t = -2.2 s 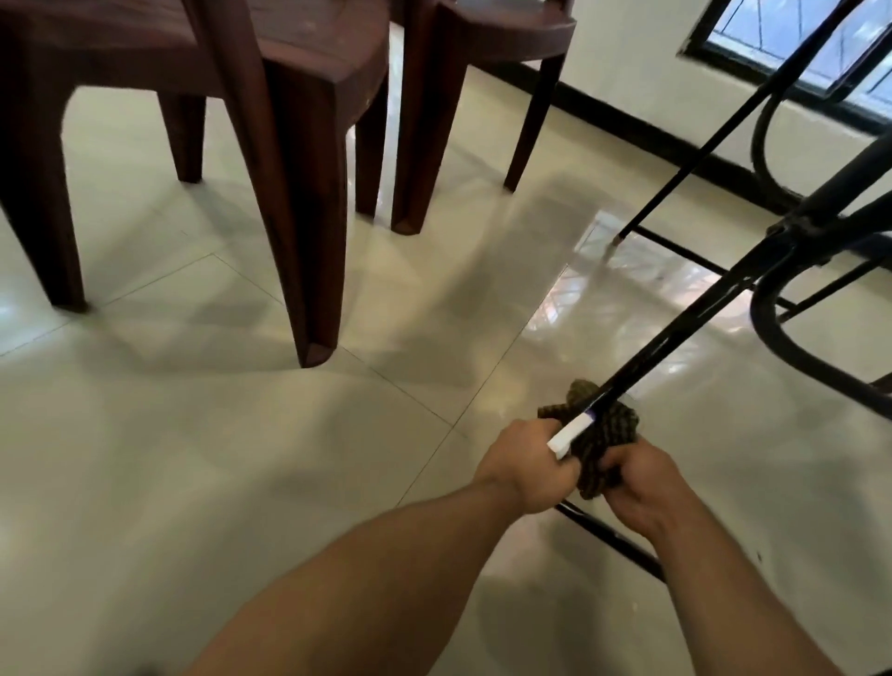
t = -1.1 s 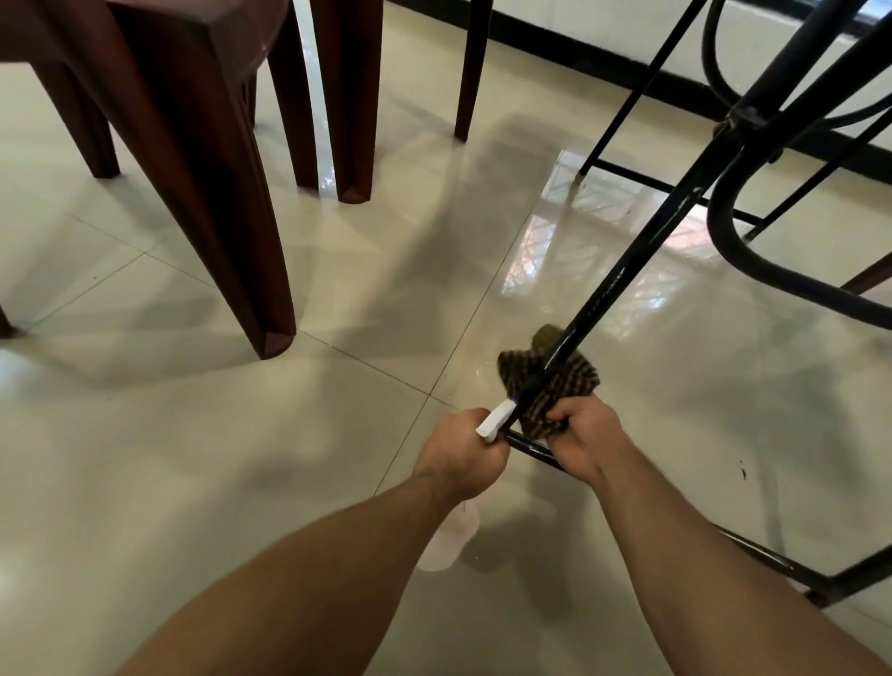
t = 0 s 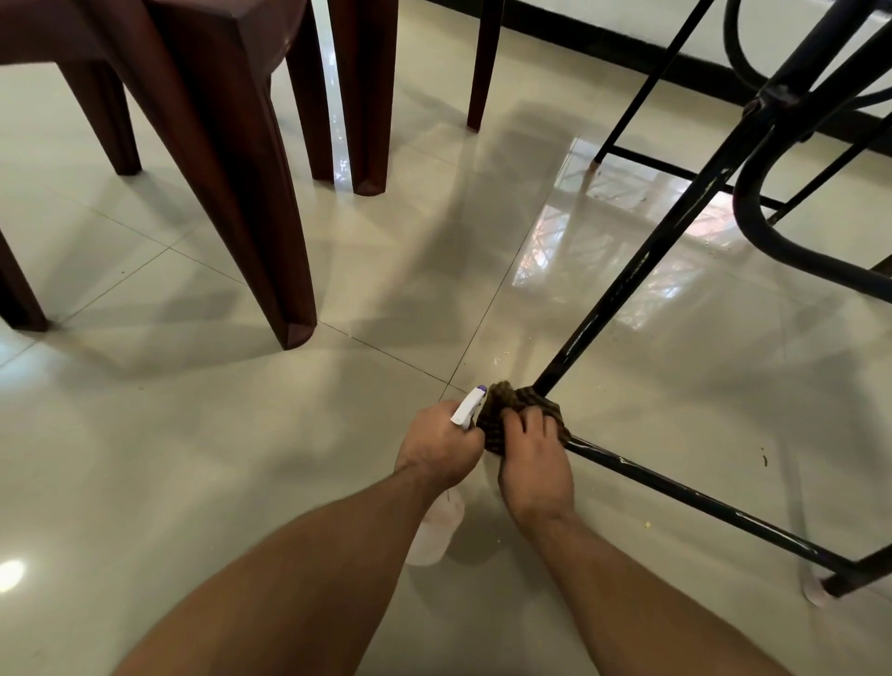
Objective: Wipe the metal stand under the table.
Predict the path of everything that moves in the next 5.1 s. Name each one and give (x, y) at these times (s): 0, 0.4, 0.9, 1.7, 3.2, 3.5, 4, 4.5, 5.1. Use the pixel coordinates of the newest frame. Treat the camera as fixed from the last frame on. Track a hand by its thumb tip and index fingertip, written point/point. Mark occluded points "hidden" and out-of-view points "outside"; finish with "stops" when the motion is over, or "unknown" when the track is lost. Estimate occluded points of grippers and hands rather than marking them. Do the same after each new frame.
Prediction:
white spray bottle with blue nozzle: (450, 471) (437, 462) (476, 428) (591, 290) (548, 352) (523, 411) (501, 483) (499, 501) (550, 536)
brown checkered cloth: (516, 414) (494, 402) (552, 352) (686, 186) (653, 287) (641, 283) (541, 546) (584, 466) (645, 493)
left hand: (467, 432)/(466, 438) (451, 420)/(449, 429) (496, 388)/(497, 396) (622, 250)/(629, 257) (583, 312)/(583, 320) (549, 376)/(550, 386) (525, 445)/(529, 450) (524, 466)/(518, 479) (586, 506)/(587, 510)
right hand: (510, 447)/(504, 415) (500, 423)/(491, 396) (564, 383)/(552, 347) (665, 200)/(690, 178) (669, 272)/(680, 259) (661, 299)/(666, 244) (553, 535)/(530, 515) (584, 444)/(559, 435) (668, 463)/(650, 451)

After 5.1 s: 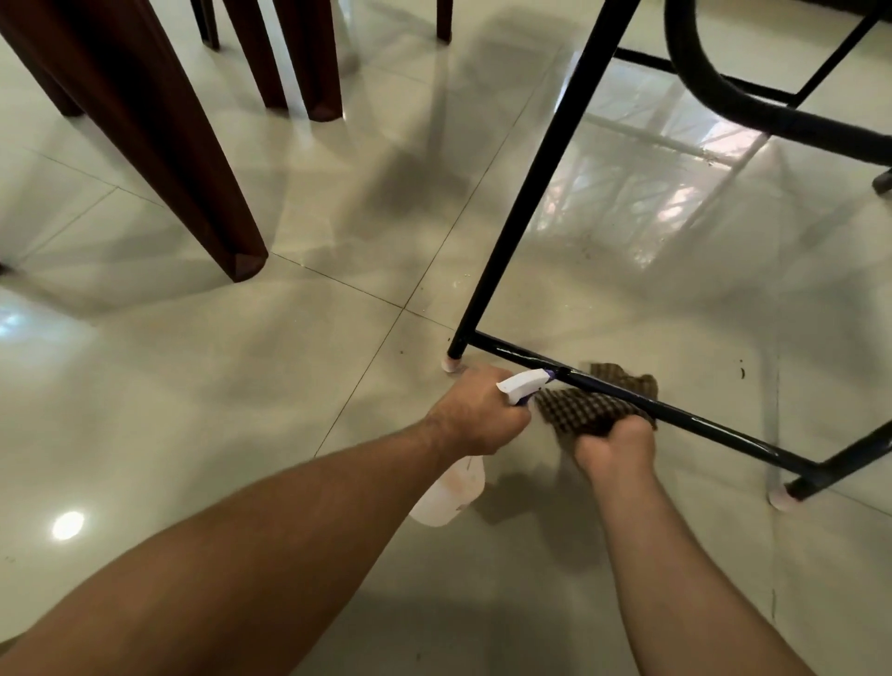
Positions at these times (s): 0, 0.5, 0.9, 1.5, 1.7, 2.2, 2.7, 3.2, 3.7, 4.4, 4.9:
white spray bottle with blue nozzle: (482, 442) (568, 470) (644, 504) (683, 509) (648, 486) (597, 472) (592, 449) (590, 444) (531, 423) (426, 388) (396, 377)
brown checkered cloth: (596, 403) (641, 445) (726, 476) (776, 452) (747, 450) (717, 438) (698, 421) (671, 420) (663, 412) (500, 363) (496, 362)
left hand: (521, 412)/(521, 415) (607, 447)/(620, 453) (681, 479)/(696, 488) (723, 482)/(706, 482) (684, 453)/(695, 464) (635, 440)/(630, 446) (627, 417)/(630, 427) (629, 414)/(629, 421) (563, 385)/(564, 394) (456, 347)/(459, 356) (426, 342)/(423, 349)
right hand: (621, 371)/(604, 360) (657, 423)/(639, 407) (750, 453)/(737, 438) (770, 467)/(789, 445) (742, 470)/(773, 433) (712, 465)/(736, 414) (683, 444)/(714, 410) (655, 435)/(667, 379) (643, 438)/(683, 405) (523, 381)/(527, 335) (507, 388)/(526, 349)

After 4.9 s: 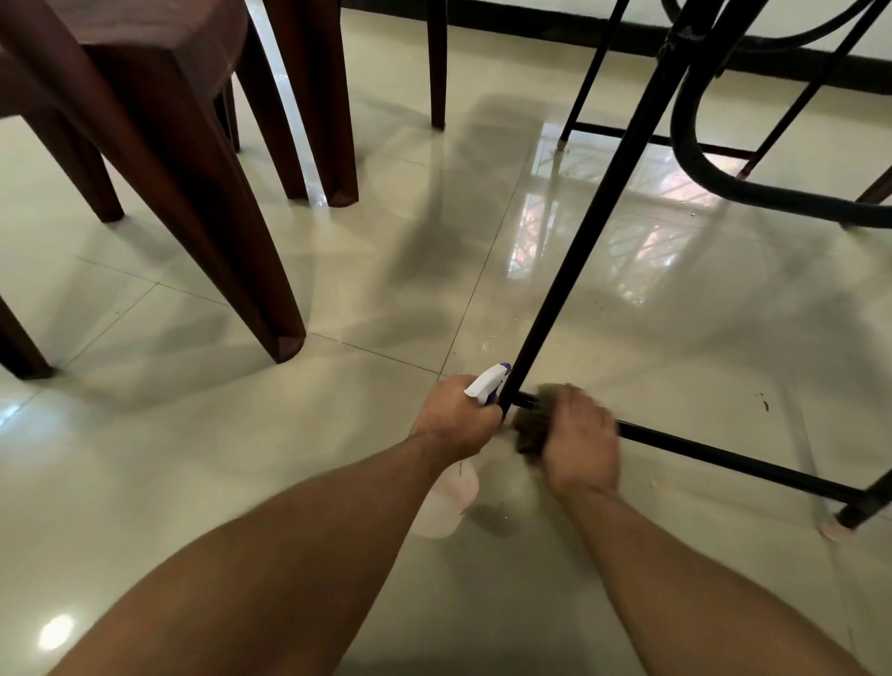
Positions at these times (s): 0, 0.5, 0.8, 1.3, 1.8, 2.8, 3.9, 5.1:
white spray bottle with blue nozzle: (461, 446) (463, 440) (473, 428) (450, 422) (570, 456) (794, 554) (867, 539) outside
brown checkered cloth: (541, 420) (541, 411) (517, 389) (523, 416) (627, 432) outside outside outside
left hand: (487, 410)/(483, 416) (484, 403)/(485, 408) (491, 392)/(495, 394) (472, 384)/(472, 388) (597, 420)/(594, 428) (836, 526)/(838, 535) outside outside
right hand: (556, 444)/(568, 404) (559, 427)/(576, 396) (507, 404)/(528, 392) (550, 409)/(556, 401) (672, 441)/(650, 410) outside outside outside

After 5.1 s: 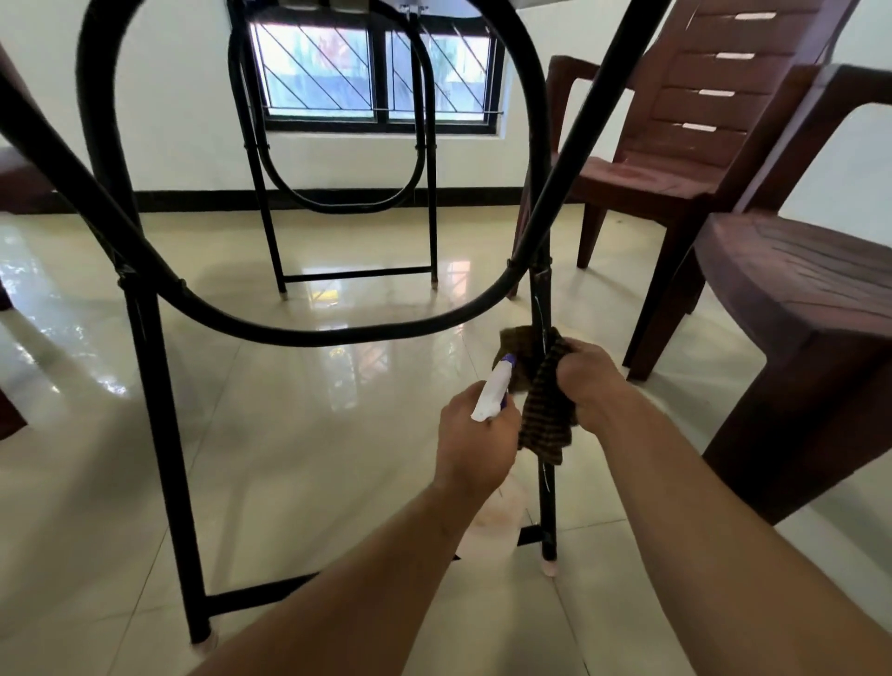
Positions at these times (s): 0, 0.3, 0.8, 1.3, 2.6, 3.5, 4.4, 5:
white spray bottle with blue nozzle: (489, 457) (501, 435) (485, 434) (449, 447) (473, 453) (483, 495) (470, 514) (473, 517)
brown checkered cloth: (541, 389) (549, 385) (538, 286) (496, 289) (523, 443) (531, 474) (533, 497) (539, 427)
left hand: (504, 408)/(513, 416) (515, 387)/(526, 389) (486, 384)/(490, 392) (454, 395)/(455, 403) (487, 410)/(492, 407) (490, 459)/(506, 448) (482, 477)/(494, 467) (485, 485)/(497, 476)
right hand: (550, 350)/(528, 344) (547, 342)/(529, 341) (547, 284)/(554, 248) (516, 283)/(551, 255) (544, 438)/(546, 431) (519, 463)/(528, 459) (550, 525)/(539, 501) (548, 447)/(543, 413)

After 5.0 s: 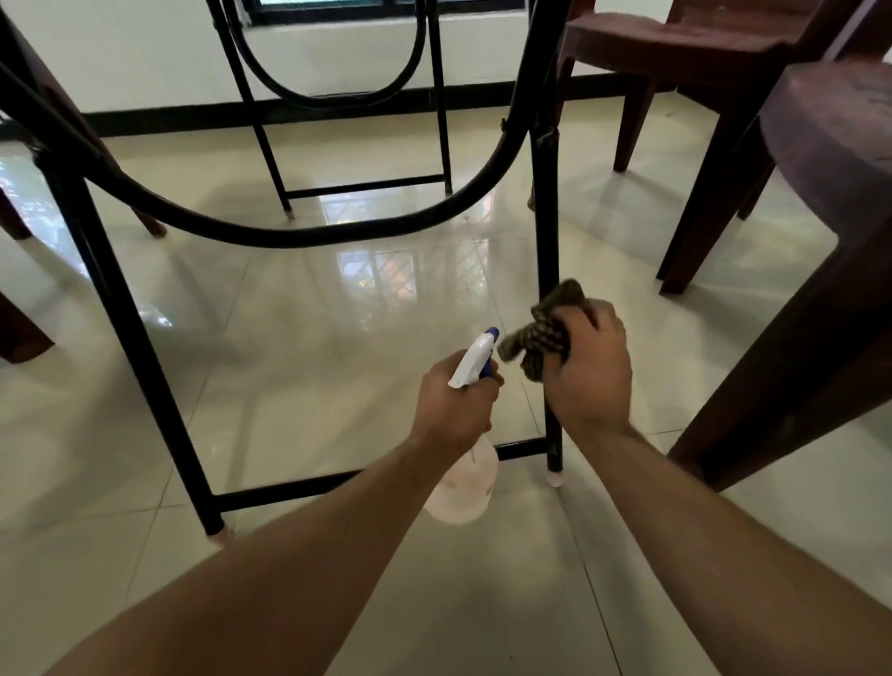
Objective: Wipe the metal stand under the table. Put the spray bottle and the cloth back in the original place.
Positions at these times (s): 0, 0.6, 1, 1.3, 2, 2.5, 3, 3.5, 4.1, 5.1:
white spray bottle with blue nozzle: (466, 425) (469, 425) (461, 422) (468, 444) (458, 452) (410, 487) hidden hidden hidden hidden
brown checkered cloth: (544, 332) (530, 482) (539, 464) (543, 460) (550, 386) (516, 445) hidden hidden hidden hidden
left hand: (480, 393)/(493, 383) (483, 389)/(496, 381) (476, 388)/(489, 379) (487, 408)/(493, 404) (481, 409)/(484, 411) (484, 429)/(443, 494) unknown
right hand: (553, 354)/(550, 316) (551, 490)/(549, 473) (565, 476)/(559, 459) (570, 467)/(564, 449) (578, 374)/(564, 353) (541, 437)/(512, 417) unknown

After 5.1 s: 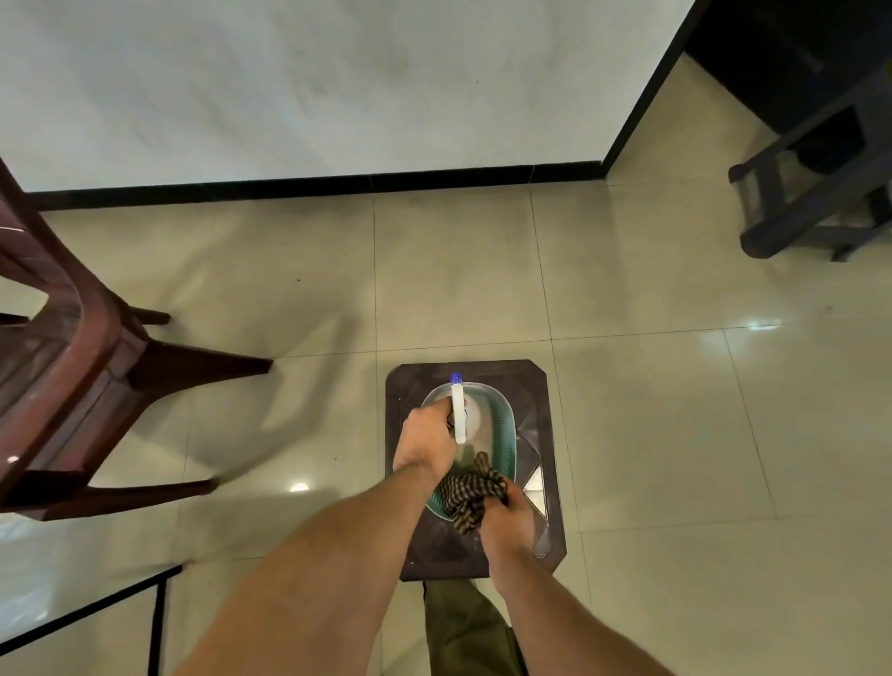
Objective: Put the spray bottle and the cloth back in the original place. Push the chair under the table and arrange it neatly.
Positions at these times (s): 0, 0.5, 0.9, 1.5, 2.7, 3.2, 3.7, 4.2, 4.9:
brown checkered cloth: (471, 492) (473, 487) (453, 532) (396, 618) (467, 542) (467, 503) (461, 508) (419, 614) hidden
left hand: (453, 430)/(464, 411) (448, 432)/(455, 397) (432, 472)/(438, 480) (433, 552)/(419, 561) (474, 468)/(471, 453) (459, 517)/(446, 496) (454, 525)/(445, 494) outside/(241, 675) outside
right hand: (494, 500)/(488, 479) (504, 489)/(498, 469) (500, 510)/(475, 494) (420, 599)/(423, 591) (468, 516)/(459, 514) (478, 517)/(488, 489) (466, 530)/(463, 496) outside/(270, 653) outside

